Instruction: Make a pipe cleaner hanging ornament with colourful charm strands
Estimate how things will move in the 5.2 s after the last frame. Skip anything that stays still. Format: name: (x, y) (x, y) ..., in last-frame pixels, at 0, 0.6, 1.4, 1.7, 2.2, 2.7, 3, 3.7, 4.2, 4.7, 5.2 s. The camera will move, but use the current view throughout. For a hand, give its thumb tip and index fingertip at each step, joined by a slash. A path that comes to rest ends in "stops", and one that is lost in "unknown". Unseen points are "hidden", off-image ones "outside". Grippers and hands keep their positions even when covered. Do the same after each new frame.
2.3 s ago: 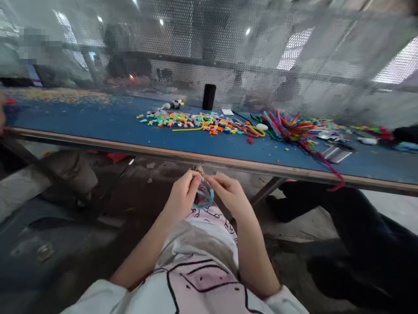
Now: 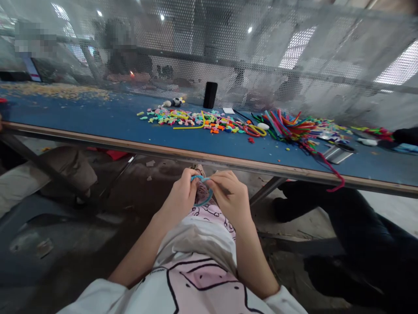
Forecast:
light blue pipe cleaner ring: (202, 190) (205, 194) (195, 181) (196, 189) (203, 198) (197, 192) (195, 188) (203, 195) (204, 195) (192, 183) (192, 185)
left hand: (198, 179)/(199, 178) (200, 180)/(203, 181) (193, 177)/(194, 178) (192, 176)/(193, 179) (206, 189)/(204, 189) (198, 178)/(194, 180) (198, 178)/(196, 182) (202, 183)/(202, 186) (203, 182)/(202, 184) (193, 175)/(193, 175) (191, 175)/(192, 174)
right hand: (211, 182)/(205, 183) (208, 184)/(205, 189) (199, 191)/(199, 191) (209, 182)/(204, 183) (212, 181)/(209, 184) (209, 186)/(203, 187) (201, 191)/(200, 191) (216, 181)/(213, 185) (206, 187)/(204, 195) (200, 187)/(196, 185) (201, 189)/(190, 184)

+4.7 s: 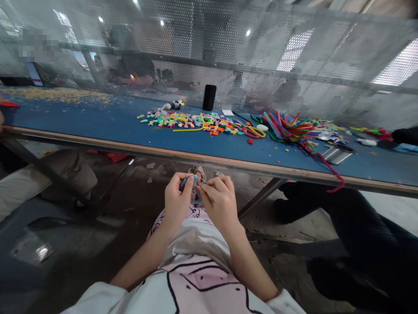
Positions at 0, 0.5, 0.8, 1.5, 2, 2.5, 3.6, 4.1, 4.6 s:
light blue pipe cleaner ring: (192, 185) (192, 186) (201, 196) (207, 201) (205, 200) (204, 196) (205, 201) (210, 204) (211, 206)
left hand: (193, 177)/(193, 177) (191, 177)/(191, 176) (202, 185)/(203, 185) (209, 191)/(208, 189) (203, 188)/(205, 186) (202, 183)/(204, 184) (208, 191)/(208, 194) (210, 194)/(207, 196) (211, 196)/(213, 194)
right hand: (200, 188)/(196, 186) (200, 190)/(190, 185) (208, 185)/(201, 185) (219, 185)/(218, 186) (209, 196)/(207, 195) (220, 189)/(214, 187) (215, 193)/(210, 191) (215, 190)/(215, 193) (209, 196)/(209, 199)

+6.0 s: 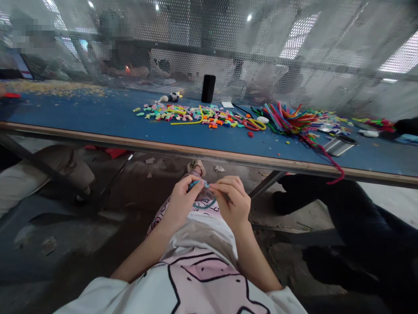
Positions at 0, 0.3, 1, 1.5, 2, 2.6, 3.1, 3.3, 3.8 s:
light blue pipe cleaner ring: (203, 194) (210, 199) (213, 202) (208, 191) (206, 197) (206, 195) (211, 200) stops
left hand: (205, 181)/(204, 187) (210, 190)/(212, 193) (215, 196)/(218, 193) (209, 182)/(207, 189) (209, 184)/(205, 191) (206, 188)/(209, 185) (210, 199)/(211, 194) (209, 197)/(210, 197) (207, 192)/(209, 192)
right hand: (214, 189)/(210, 188) (223, 184)/(223, 188) (212, 189)/(214, 196) (211, 192)/(206, 183) (204, 197)/(197, 197) (218, 191)/(214, 189) (218, 187)/(216, 190) (216, 187)/(216, 192) (214, 189)/(209, 199)

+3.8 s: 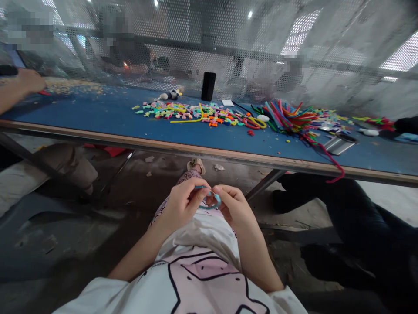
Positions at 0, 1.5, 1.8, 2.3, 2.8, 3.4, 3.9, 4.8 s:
light blue pipe cleaner ring: (209, 197) (211, 201) (211, 203) (203, 191) (205, 199) (206, 193) (209, 202) (208, 196)
left hand: (208, 191)/(210, 190) (212, 200)/(209, 198) (211, 198)/(213, 196) (202, 181)/(202, 184) (203, 185)/(204, 189) (202, 194)/(205, 197) (203, 203)/(206, 203) (207, 192)/(205, 195)
right hand: (215, 188)/(210, 198) (215, 189)/(216, 198) (213, 192)/(212, 202) (210, 191)/(209, 182) (212, 191)/(206, 190) (210, 189)/(207, 196) (210, 200)/(209, 195) (205, 200)/(209, 199)

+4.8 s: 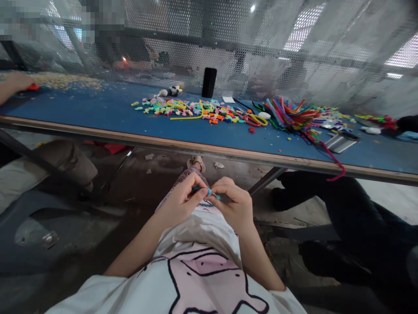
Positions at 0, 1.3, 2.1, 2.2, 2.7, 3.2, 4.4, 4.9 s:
light blue pipe cleaner ring: (208, 194) (206, 193) (201, 207) (201, 211) (194, 198) (206, 174) (209, 176) (209, 176)
left hand: (207, 189)/(205, 192) (203, 189)/(205, 197) (203, 189)/(199, 202) (203, 190)/(199, 203) (191, 177)/(196, 174) (202, 194)/(203, 189) (200, 195)/(203, 194) (201, 195)/(203, 194)
right hand: (205, 198)/(209, 197) (210, 187)/(211, 187) (206, 198)/(205, 206) (207, 202)/(204, 208) (202, 198)/(210, 206) (219, 185)/(221, 199) (218, 190)/(225, 204) (219, 189)/(226, 203)

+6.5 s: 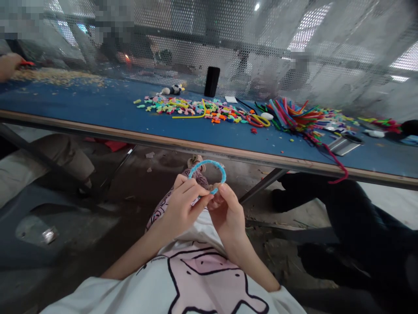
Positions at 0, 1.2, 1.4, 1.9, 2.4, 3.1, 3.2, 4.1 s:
light blue pipe cleaner ring: (207, 178) (211, 180) (209, 178) (209, 189) (210, 191) (208, 185) (207, 183) (202, 189)
left hand: (209, 196)/(207, 201) (205, 194)/(206, 199) (199, 188)/(199, 193) (205, 193)/(199, 200) (204, 194)/(199, 203) (198, 180)/(199, 182) stops
right hand: (220, 185)/(224, 201) (219, 190)/(215, 193) (224, 189)/(228, 190) (220, 196)/(215, 195) (220, 198)/(213, 199) (217, 185)/(224, 168) (220, 182)/(218, 177) (211, 186)/(209, 184)

